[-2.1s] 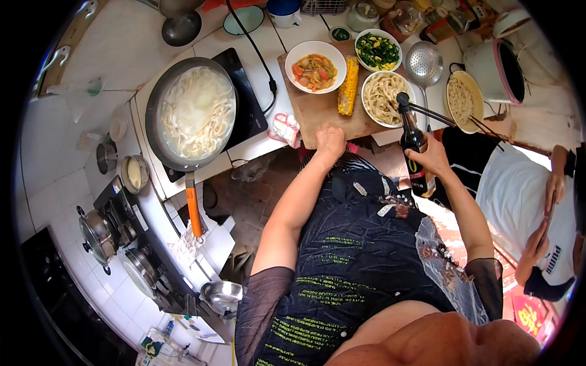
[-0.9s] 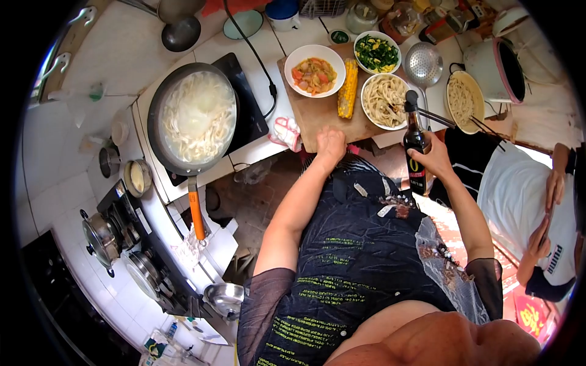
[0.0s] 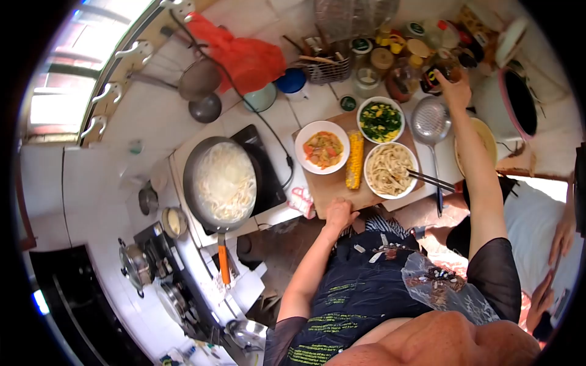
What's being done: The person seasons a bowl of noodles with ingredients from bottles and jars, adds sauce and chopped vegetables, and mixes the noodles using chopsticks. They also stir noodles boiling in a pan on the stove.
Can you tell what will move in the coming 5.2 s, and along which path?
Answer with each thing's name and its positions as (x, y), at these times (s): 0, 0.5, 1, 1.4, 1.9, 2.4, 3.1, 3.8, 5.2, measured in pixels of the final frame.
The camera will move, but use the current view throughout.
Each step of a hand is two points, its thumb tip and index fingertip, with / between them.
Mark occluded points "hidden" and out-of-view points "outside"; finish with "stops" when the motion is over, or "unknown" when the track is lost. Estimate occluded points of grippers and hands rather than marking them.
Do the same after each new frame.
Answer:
pair of long dark chopsticks: (430, 180) (430, 180) (430, 180) (430, 180) (436, 177) (449, 189) (432, 192) (442, 182) (422, 186)
left hand: (355, 212)/(348, 210) (327, 140)/(329, 143) (302, 88)/(305, 90) (296, 94)/(301, 100) (309, 96)/(308, 104) (305, 104)/(301, 110) (317, 134)/(317, 135) (374, 206)/(370, 183) (372, 206)/(370, 181)
right hand: (436, 72)/(454, 70) (429, 69)/(451, 72) (440, 97)/(446, 97) (398, 211)/(403, 222) (432, 177)/(434, 170) (465, 183)/(456, 178) (443, 186)/(432, 186) (449, 178)/(440, 176) (433, 182)/(424, 180)

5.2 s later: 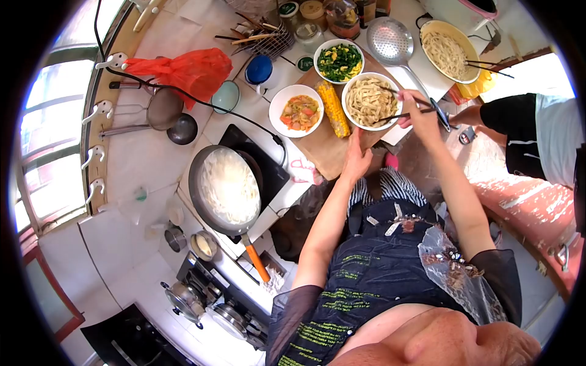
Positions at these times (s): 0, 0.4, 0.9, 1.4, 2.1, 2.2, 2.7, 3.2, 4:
pair of long dark chopsticks: (407, 104) (421, 109) (401, 93) (417, 90) (412, 109) (416, 109) (400, 96) (410, 109) (394, 98)
right hand: (412, 92)/(403, 95) (427, 96)/(417, 102) (396, 81)/(392, 89) (411, 77)/(408, 83) (415, 97)/(407, 100) (418, 97)/(408, 102) (399, 85)/(392, 90) (411, 97)/(403, 97) (394, 84)/(389, 92)

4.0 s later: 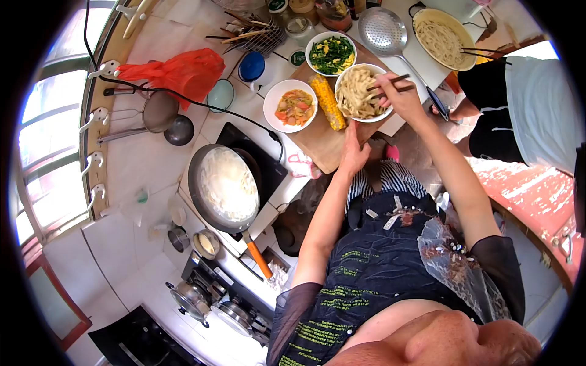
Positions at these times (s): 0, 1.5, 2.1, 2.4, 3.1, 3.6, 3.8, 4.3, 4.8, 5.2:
pair of long dark chopsticks: (390, 88) (417, 99) (413, 73) (407, 76) (419, 98) (404, 72) (400, 69) (404, 97) (399, 111) (399, 111)
right hand: (388, 73)/(384, 82) (420, 86)/(409, 92) (398, 61)/(398, 71) (420, 57)/(411, 67) (420, 86)/(409, 91) (401, 58)/(396, 69) (400, 57)/(395, 65) (413, 80)/(407, 88) (395, 128)/(399, 127) (380, 148)/(382, 150)

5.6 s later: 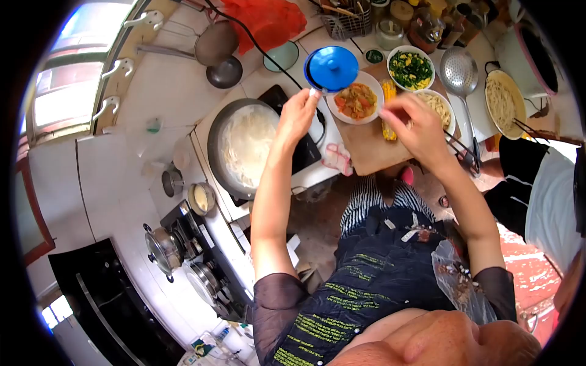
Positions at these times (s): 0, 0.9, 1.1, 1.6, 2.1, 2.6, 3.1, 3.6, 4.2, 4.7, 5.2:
white enamel mug with blue rim: (328, 73) (326, 165) (344, 157) (382, 153) (393, 151) (395, 146) (402, 145) (399, 143) (384, 141) (391, 135) (402, 137)
round blue lid: (333, 68) (366, 155) (381, 157) stops
small metal spoon: hidden (340, 169) (356, 163) (401, 145) (402, 152) (405, 157) (408, 152) (415, 148) (436, 130) (442, 121) (408, 144)
left hand: (319, 94)/(315, 106) (330, 189)/(329, 197) (346, 182)/(342, 190) (374, 177)/(370, 177) (383, 173)/(377, 177) (383, 170)/(374, 174) (388, 169)/(380, 171) (385, 166)/(377, 172) (372, 163)/(366, 169) (379, 157)/(370, 167) (386, 160)/(379, 161)
right hand: (387, 119)/(392, 112) (368, 153)/(373, 147) (368, 168)/(377, 161) (404, 150)/(404, 139) (411, 166)/(407, 158) (414, 170)/(411, 161) (417, 160)/(410, 154) (437, 157)/(427, 149) (442, 143)/(443, 134) (458, 135)/(452, 126) (416, 150)/(414, 144)

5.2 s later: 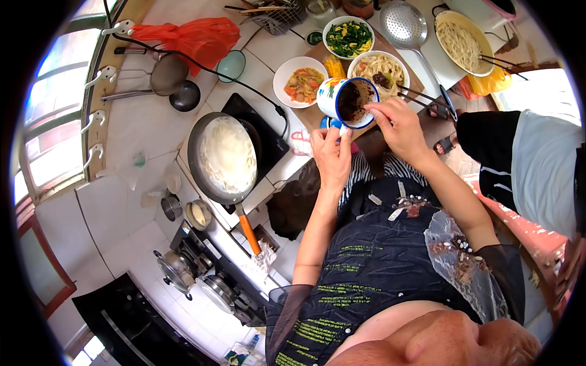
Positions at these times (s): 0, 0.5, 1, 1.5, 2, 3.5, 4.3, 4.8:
pair of long dark chopsticks: (422, 99) (422, 99) (422, 99) (422, 99) (428, 88) (418, 88) (408, 83) (429, 78)
white enamel mug with blue rim: (349, 102) (344, 104) (337, 102) (328, 74) (261, 40) (275, 43) stops
small metal spoon: (364, 108) (385, 95) (399, 71) (349, 82) hidden hidden hidden hidden
left hand: (348, 132)/(342, 135) (344, 134)/(338, 144) (337, 132)/(335, 141) (326, 103)/(331, 113) (262, 53)/(266, 64) (353, 154)/(349, 162) (361, 152)/(348, 149) (362, 152)/(349, 151)
right hand: (375, 112)/(371, 105) (408, 95)/(397, 91) (425, 79)/(417, 74) (378, 97)/(374, 82) (428, 85)/(429, 82) (424, 75)/(420, 77) (412, 70)/(408, 70) (433, 67)/(427, 68)

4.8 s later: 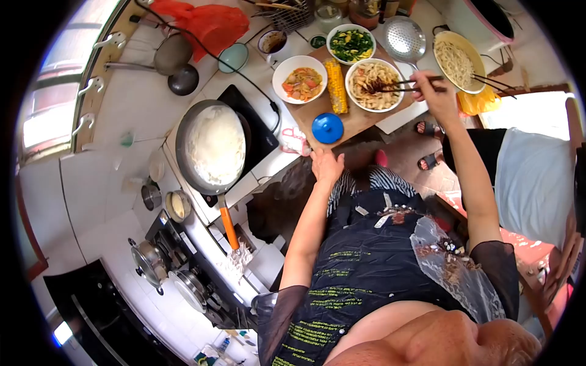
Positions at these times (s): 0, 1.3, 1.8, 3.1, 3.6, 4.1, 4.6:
pair of long dark chopsticks: (411, 86) (410, 100) stops
pair of dark chopsticks: hidden hidden hidden (236, 326) (239, 329) (166, 242) (192, 199)
left hand: (342, 157)/(330, 156) (339, 163)/(337, 160) (289, 166)/(286, 161) (236, 317)/(247, 319) (236, 317)/(237, 315) (192, 269)/(202, 266) (203, 247)/(204, 248)
right hand: (417, 77)/(411, 79) outside/(377, 2) outside (180, 122)/(180, 114) (169, 218)/(166, 216) (189, 253)/(181, 255) (197, 198)/(191, 201)

